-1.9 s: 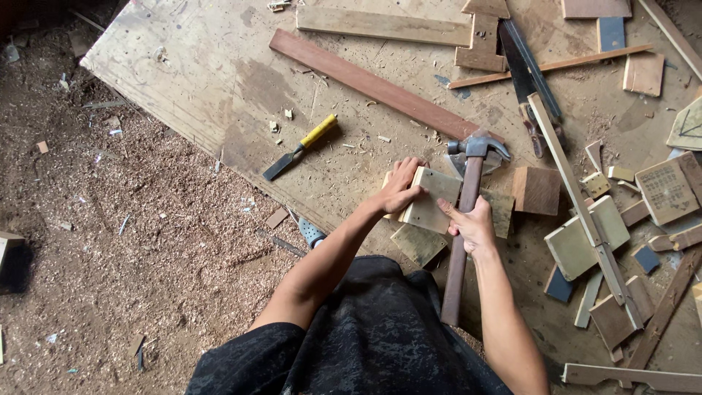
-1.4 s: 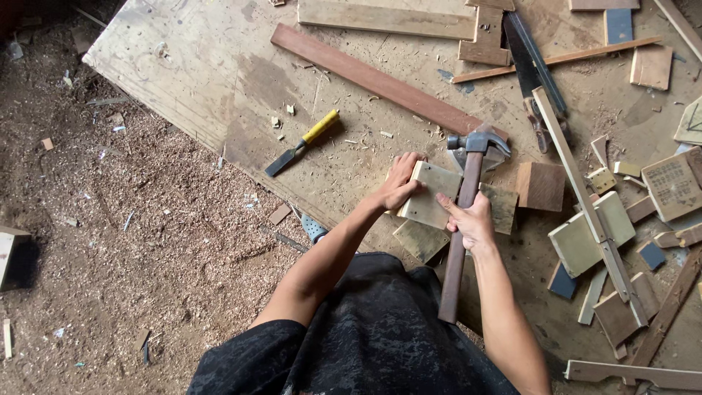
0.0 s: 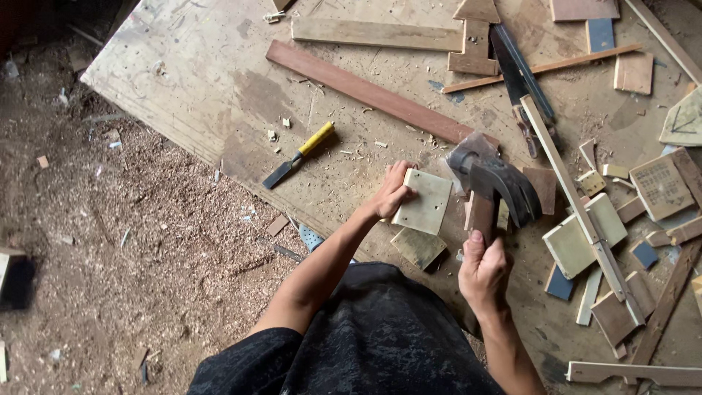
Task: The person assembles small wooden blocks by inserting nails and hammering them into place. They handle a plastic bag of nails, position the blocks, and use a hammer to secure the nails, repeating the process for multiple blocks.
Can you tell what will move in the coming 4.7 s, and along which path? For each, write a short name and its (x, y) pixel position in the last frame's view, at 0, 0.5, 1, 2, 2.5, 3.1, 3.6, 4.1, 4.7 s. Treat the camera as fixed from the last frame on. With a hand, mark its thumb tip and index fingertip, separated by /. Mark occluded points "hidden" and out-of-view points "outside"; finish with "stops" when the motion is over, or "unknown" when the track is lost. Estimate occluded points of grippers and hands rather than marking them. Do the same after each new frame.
claw hammer with wooden handle: (482, 228) (481, 230) (452, 230) (438, 233) (445, 225) (473, 222) (494, 229) (469, 234) (440, 229)
right hand: (476, 238)/(472, 247) (473, 237)/(461, 250) (444, 232)/(437, 246) (432, 231)/(431, 241) (440, 225)/(436, 239) (468, 235)/(460, 241) (479, 246)/(473, 247) (461, 236)/(452, 247) (438, 233)/(439, 244)

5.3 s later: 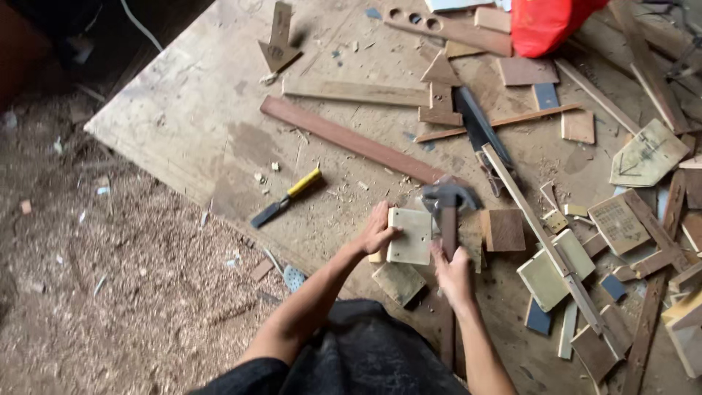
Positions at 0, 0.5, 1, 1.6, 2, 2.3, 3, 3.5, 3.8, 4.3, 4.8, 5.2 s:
claw hammer with wooden handle: (449, 252) (447, 249) (435, 253) (442, 249) (444, 240) (444, 237) (441, 215) (433, 211) (433, 210) (428, 206) (431, 206) (455, 235)
small pale wooden box assembly: (407, 237) (401, 240) (390, 250) (394, 241) (408, 224) (408, 222) (398, 204) (392, 194) (391, 194) (389, 188) stops
left hand: (399, 230)/(395, 209) (402, 218)/(406, 213) (399, 214)/(394, 231) (389, 203)/(388, 223) (392, 211)/(384, 209) (385, 207)/(385, 209) (389, 190)/(375, 184) (387, 180)/(373, 175) (388, 183)/(370, 175) (400, 196)/(377, 184) (395, 194)/(373, 179) (393, 195)/(371, 179)
right hand: (433, 245)/(438, 256) (416, 242)/(436, 244) (406, 251)/(428, 243) (416, 242)/(434, 240) (417, 233)/(437, 232) (417, 231)/(436, 229) (422, 210)/(432, 210) (413, 217)/(425, 211) (412, 216)/(424, 210) (409, 210)/(418, 208) (410, 207)/(422, 205) (450, 234)/(449, 247)

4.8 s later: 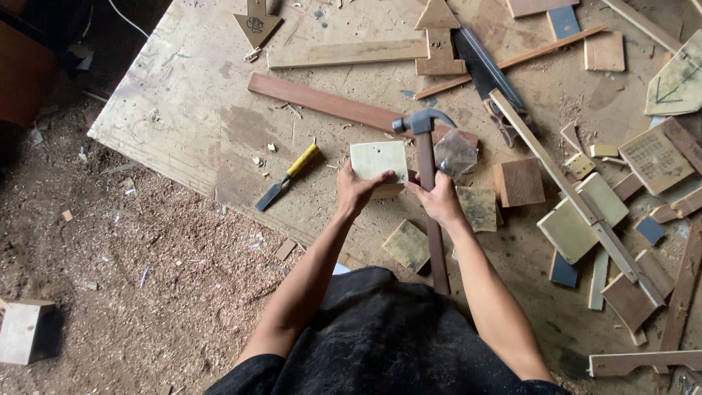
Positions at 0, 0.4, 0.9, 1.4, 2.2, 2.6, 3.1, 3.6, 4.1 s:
claw hammer with wooden handle: (428, 180) (453, 209) (429, 179) (429, 175) (430, 172) (429, 170) (419, 176) stops
left hand: (388, 173)/(365, 159) (386, 174)/(364, 159) (390, 174)/(371, 162) (394, 174)/(367, 163) (396, 172)/(369, 160) (395, 172)/(373, 161) (394, 170)/(374, 158) (393, 169)/(381, 160) (396, 171)/(375, 157)
right hand: (406, 183)/(419, 179) (447, 209)/(450, 222) (406, 186)/(419, 176) (411, 184)/(420, 181) (415, 185)/(420, 176) (412, 184)/(419, 176) (405, 186)/(413, 189) stops

